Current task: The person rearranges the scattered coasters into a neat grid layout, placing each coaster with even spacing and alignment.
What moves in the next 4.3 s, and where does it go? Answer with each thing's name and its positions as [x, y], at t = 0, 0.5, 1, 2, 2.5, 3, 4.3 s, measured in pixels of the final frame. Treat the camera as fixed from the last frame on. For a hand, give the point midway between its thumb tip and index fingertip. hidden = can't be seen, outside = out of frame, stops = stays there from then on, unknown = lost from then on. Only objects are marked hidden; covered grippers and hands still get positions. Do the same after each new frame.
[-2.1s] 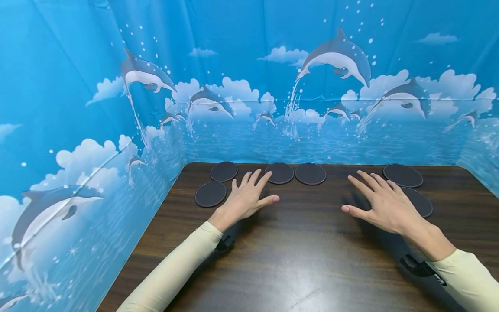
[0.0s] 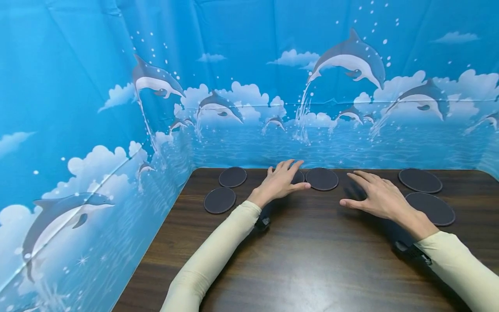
left hand: [301, 172] [304, 174] [306, 174] [309, 178] [307, 181] [308, 183] [311, 189]
right hand: [340, 188] [334, 186] [331, 183] [329, 183] [328, 182] [326, 181] [332, 188]

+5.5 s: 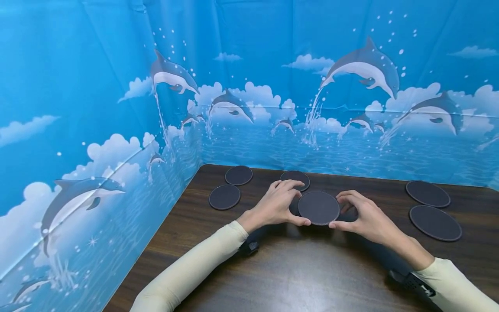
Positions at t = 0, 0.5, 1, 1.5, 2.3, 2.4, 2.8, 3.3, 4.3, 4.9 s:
round black coaster: [319, 208] [310, 217] [305, 227] [300, 237] stops
left hand: [299, 211] [290, 221] [284, 230] [279, 241] [278, 241] [278, 241] [278, 241] [278, 226] [284, 176] [284, 180]
right hand: [325, 213] [317, 223] [312, 232] [307, 242] [306, 245] [306, 245] [306, 245] [308, 235] [312, 193] [308, 191]

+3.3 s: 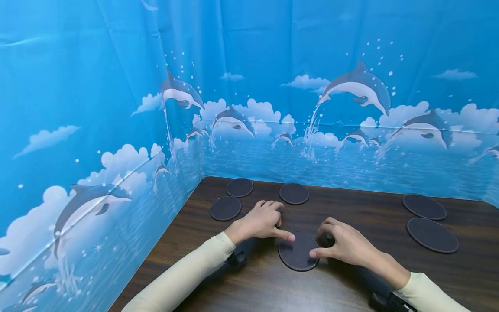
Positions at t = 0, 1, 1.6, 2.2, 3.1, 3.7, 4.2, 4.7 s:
left hand: [278, 236] [284, 188] [284, 192] [283, 192] [281, 194] stops
right hand: [308, 245] [311, 204] [308, 203] [302, 201] [295, 195] stops

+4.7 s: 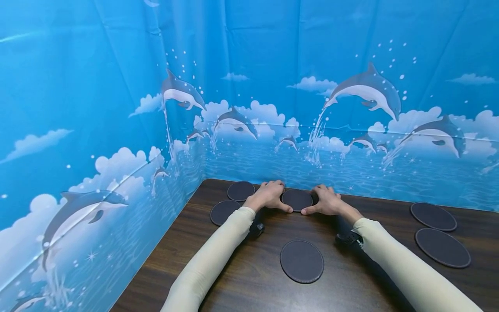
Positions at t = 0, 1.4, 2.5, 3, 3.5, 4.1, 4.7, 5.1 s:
round black coaster: [297, 200] [312, 196] [329, 206] [338, 213] [344, 219] [349, 231] [353, 246] [350, 253]
left hand: [284, 202] [297, 198] [312, 205] [316, 212] [321, 217] [325, 228] [326, 243] [322, 251]
right hand: [300, 201] [316, 197] [334, 207] [343, 215] [349, 222] [354, 233] [359, 245] [356, 251]

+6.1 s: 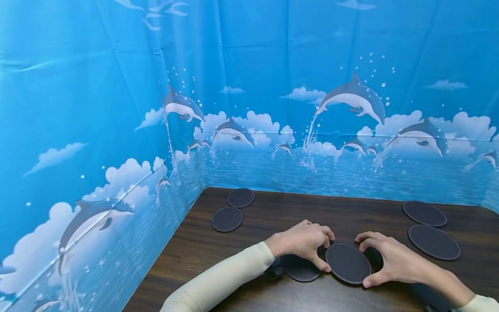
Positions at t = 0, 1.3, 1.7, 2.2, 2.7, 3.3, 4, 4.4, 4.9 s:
left hand: [321, 262] [321, 265] [322, 264] [323, 260] [310, 244] [293, 224] [257, 209] [242, 210] [231, 211]
right hand: [353, 265] [351, 270] [352, 270] [352, 265] [347, 251] [334, 227] [304, 211] [300, 208] [295, 206]

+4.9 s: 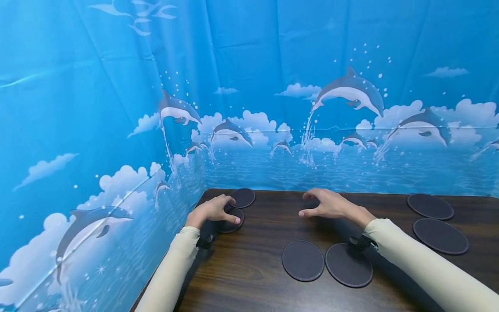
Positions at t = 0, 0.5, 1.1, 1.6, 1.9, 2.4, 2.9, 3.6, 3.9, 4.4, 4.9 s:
round black coaster: [229, 220] [229, 220] [229, 220] [229, 220] [229, 220] [229, 220] [229, 222] [235, 218] [245, 217] [269, 212] [289, 209]
left hand: [232, 212] [222, 219] [217, 220] [217, 221] [217, 221] [218, 221] [218, 224] [223, 220] [234, 217] [258, 213] [279, 208]
right hand: [295, 205] [281, 205] [258, 211] [247, 218] [238, 221] [233, 223] [233, 226] [236, 220] [248, 217] [273, 212] [294, 208]

